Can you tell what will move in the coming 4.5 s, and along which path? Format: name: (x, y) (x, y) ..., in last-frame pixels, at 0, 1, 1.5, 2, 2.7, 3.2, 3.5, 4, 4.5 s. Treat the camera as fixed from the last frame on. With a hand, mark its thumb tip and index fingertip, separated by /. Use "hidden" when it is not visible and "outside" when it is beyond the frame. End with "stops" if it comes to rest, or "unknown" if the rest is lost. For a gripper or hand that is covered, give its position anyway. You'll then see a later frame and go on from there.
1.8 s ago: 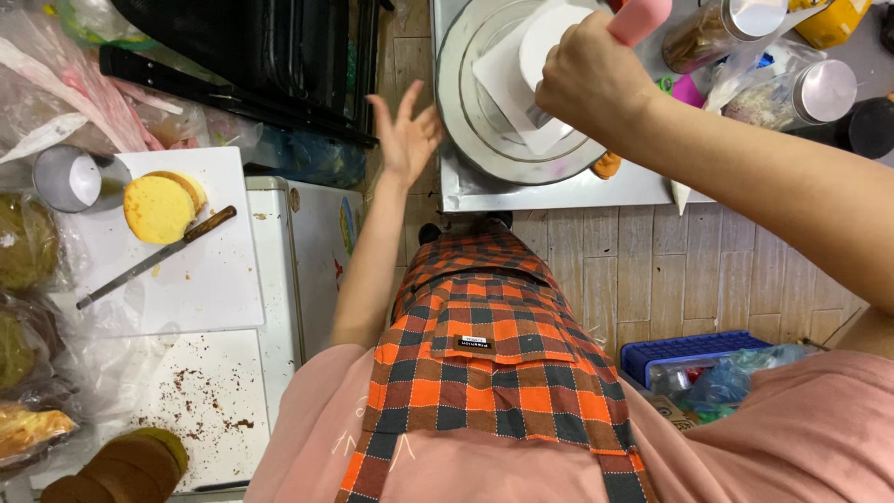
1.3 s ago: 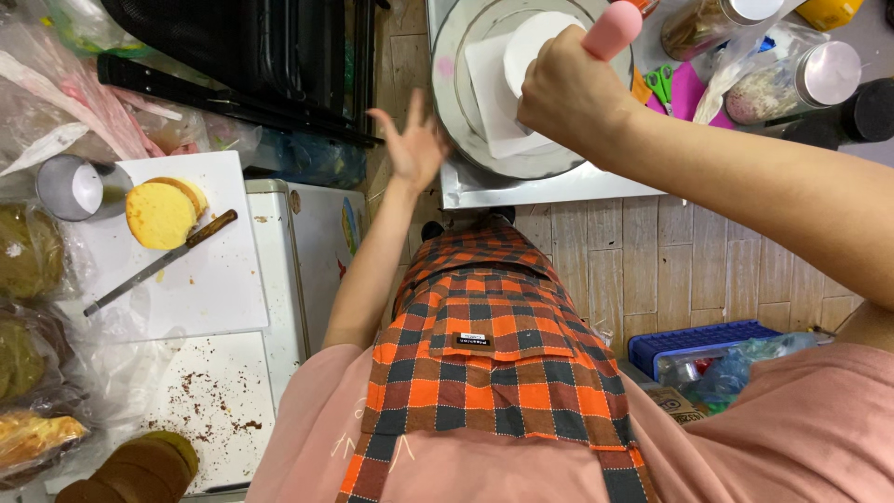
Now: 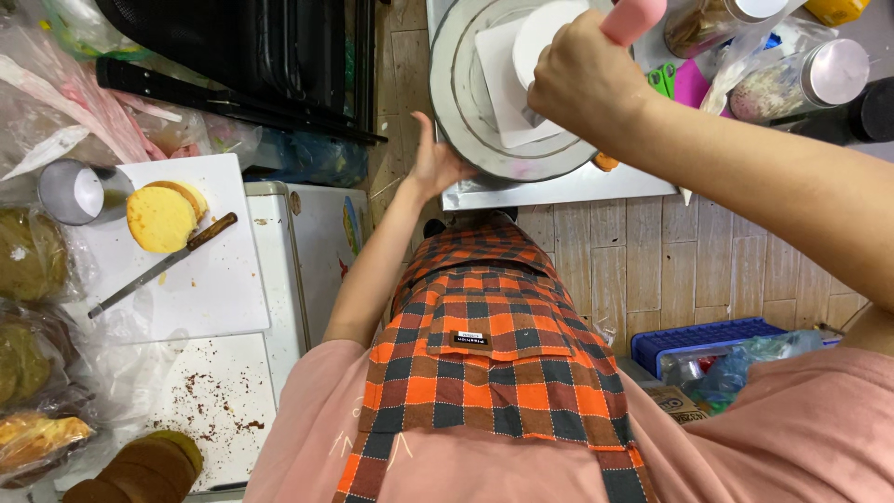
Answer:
round grey cake turntable: (531, 81) (535, 80) (531, 82) (530, 80) (532, 80) (547, 92) stops
white frosted cake on square board: (548, 43) (536, 39) (552, 46) (533, 51) (544, 49) (557, 66) (562, 67) (567, 70) (568, 76)
pink-handled icing spatula: (590, 59) (578, 56) (596, 64) (573, 77) (707, 92) (643, 84) (598, 118) (626, 96) (638, 77)
left hand: (411, 103)/(467, 111) (376, 117)/(409, 86) (384, 109)/(418, 92) (413, 104)/(470, 128) (429, 126)/(462, 144) (470, 160)/(488, 175) (462, 157)/(484, 171) (429, 141)/(446, 140) (405, 132)/(430, 119)
right hand: (582, 83)/(591, 82) (581, 85)/(586, 86) (596, 103)/(599, 101) (581, 104)/(583, 105) (700, 156)/(730, 108) (652, 149)/(665, 105) (629, 176)/(633, 136) (645, 154)/(653, 113) (663, 132)/(673, 90)

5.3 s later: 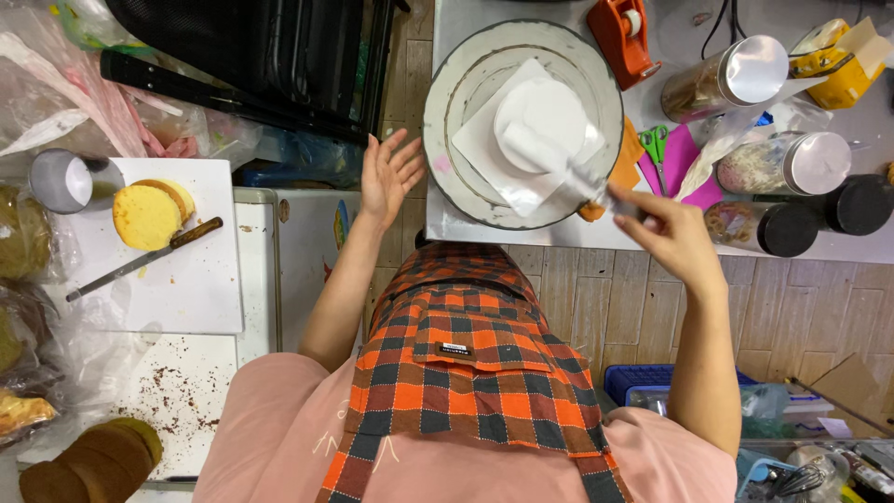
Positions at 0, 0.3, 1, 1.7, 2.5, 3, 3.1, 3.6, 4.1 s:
round grey cake turntable: (522, 124) (519, 125) (502, 130) (499, 151) hidden hidden hidden hidden hidden
white frosted cake on square board: (541, 123) (529, 129) (499, 123) (506, 132) hidden hidden hidden hidden hidden
pink-handled icing spatula: (578, 176) (578, 142) (536, 193) (575, 193) outside (578, 464) (610, 449) (629, 461) (396, 427)
left hand: (368, 139)/(403, 129) (385, 150)/(417, 148) (391, 176)/(416, 178) (451, 243)/(460, 239) (423, 466)/(428, 432) (479, 402)/(479, 393) (467, 406)/(470, 398) (390, 487)/(393, 470) outside/(418, 488)
right hand: (618, 220)/(617, 183) (610, 190)/(613, 157) (591, 225)/(580, 193) (590, 251)/(586, 218) outside outside outside/(627, 488) (605, 463)/(603, 441) (429, 421)/(444, 420)

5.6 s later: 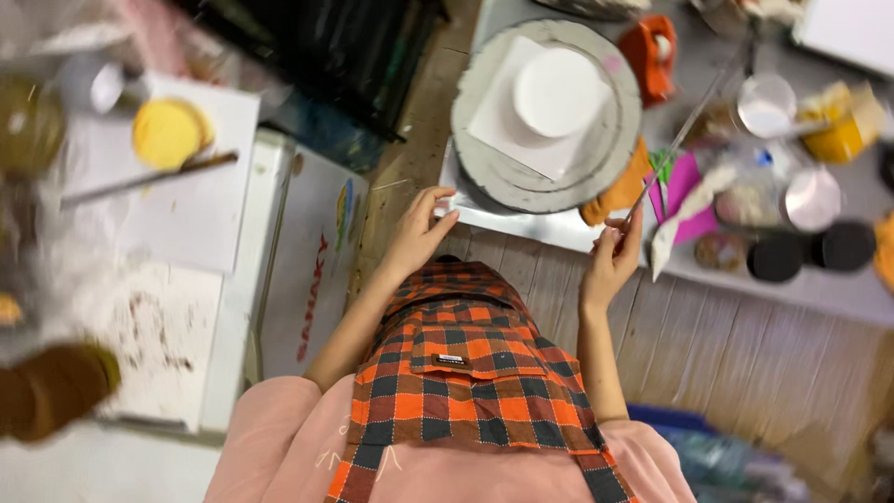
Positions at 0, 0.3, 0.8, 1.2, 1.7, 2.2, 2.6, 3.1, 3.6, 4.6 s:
pink-handled icing spatula: (670, 151) (653, 160) (656, 152) (641, 30) (343, 96) (295, 64) (189, 80) stops
left hand: (454, 215)/(451, 197) (466, 179)/(474, 136) (457, 186)/(470, 133) (442, 194)/(441, 150) (361, 254)/(357, 220) (317, 255)/(306, 233) (315, 245)/(307, 222) (376, 223)/(378, 198) (480, 189)/(488, 178) (511, 194)/(510, 177)
right hand: (607, 233)/(636, 208) (596, 225)/(635, 203) (604, 214)/(643, 200) (565, 130)/(602, 102) (330, 110)/(341, 92) (271, 84)/(294, 65) (264, 119)/(270, 103) (521, 143)/(519, 138) (659, 143)/(669, 124) (772, 95)/(774, 95)

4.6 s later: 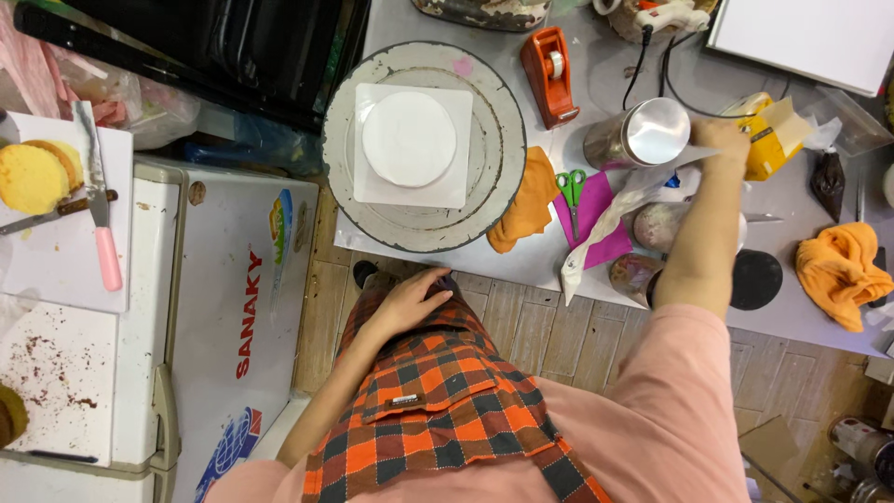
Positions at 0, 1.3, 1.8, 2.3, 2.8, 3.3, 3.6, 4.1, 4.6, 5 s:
clear plastic scraper sheet: hidden (731, 121) (507, 282) (522, 301) (597, 290) (592, 338) (510, 347) (549, 367) (540, 397) (525, 406)
small orange cloth: (527, 201) (527, 201) (527, 201) (527, 201) (534, 210) (512, 327) (483, 341) (478, 364) (503, 411) (507, 420)
left hand: (448, 295)/(446, 269) (449, 306)/(455, 281) (463, 262)/(472, 253) (498, 245)/(497, 236) (526, 252)/(514, 241) (512, 308)/(513, 291) (496, 305)/(507, 296) (482, 334)/(474, 332) (497, 412)/(511, 382) (511, 394)/(519, 392)
right hand: (694, 138)/(696, 136) (748, 120)/(758, 105) (513, 308)/(562, 275) (551, 292)/(544, 292) (645, 291)/(619, 283) (630, 319)/(597, 303) (538, 327)/(515, 331) (567, 346)/(557, 347) (537, 360)/(543, 359) (539, 358)/(549, 364)

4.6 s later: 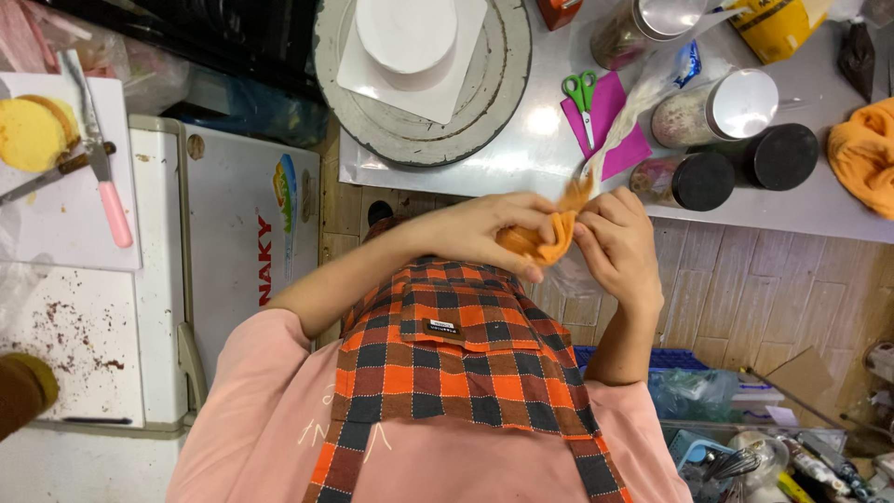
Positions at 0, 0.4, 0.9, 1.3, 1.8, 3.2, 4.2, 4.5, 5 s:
clear plastic scraper sheet: (576, 265) (560, 279) (559, 242) (606, 186) (634, 168) (688, 194) (599, 191) (691, 166) (611, 161)
small orange cloth: (542, 235) (535, 251) (551, 197) (564, 194) (566, 228) (573, 192) (551, 234) (536, 241) (550, 171)
left hand: (532, 277)/(544, 250) (545, 260)/(554, 256) (567, 214)/(562, 209) (571, 214)/(566, 207) (560, 244)/(559, 239) (529, 198)/(535, 205) (567, 235)/(569, 228) (543, 245)/(550, 232) (560, 187)/(545, 137)
right hand: (571, 226)/(576, 226) (572, 224)/(583, 233) (632, 193)/(607, 217) (649, 195)/(611, 208) (703, 160)/(661, 185) (784, 180)/(736, 163) (642, 177)/(614, 146) (784, 186)/(766, 126) (600, 205)/(618, 164)

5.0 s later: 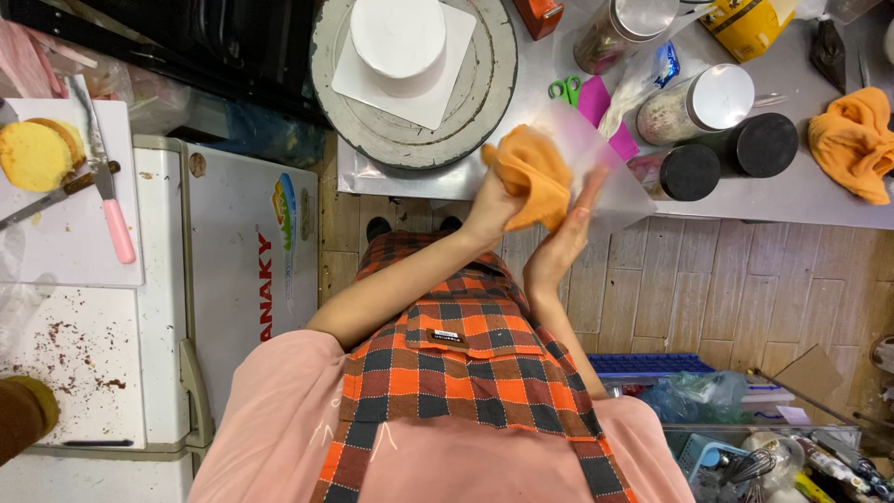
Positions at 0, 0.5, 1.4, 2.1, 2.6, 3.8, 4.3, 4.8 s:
round grey cake turntable: (413, 66) (413, 66) (413, 66) (413, 66) (413, 66) (391, 76) (386, 74) (387, 70)
white frosted cake on square board: (398, 35) (398, 35) (398, 35) (398, 35) (398, 35) (404, 50) (428, 48) (427, 74)
clear plastic scraper sheet: (594, 165) (649, 192) (646, 200) (561, 237) (564, 270) (485, 78) (425, 52) (418, 53)
small orange cloth: (532, 176) (525, 166) (524, 227) (520, 172) (549, 210) (490, 150) stops
left hand: (548, 193)/(532, 145) (538, 180)/(534, 141) (526, 240)/(548, 212) (526, 165)/(513, 124) (563, 210)/(575, 181) (403, 164)/(414, 169) (276, 125)/(308, 121) (267, 151)/(303, 128)
right hand: (584, 208)/(602, 168) (673, 230)/(630, 210) (685, 169)/(667, 201) (584, 191)/(582, 194) (584, 203)/(582, 204) (503, 79)/(504, 67) (441, 55)/(447, 41) (438, 52)/(442, 32)

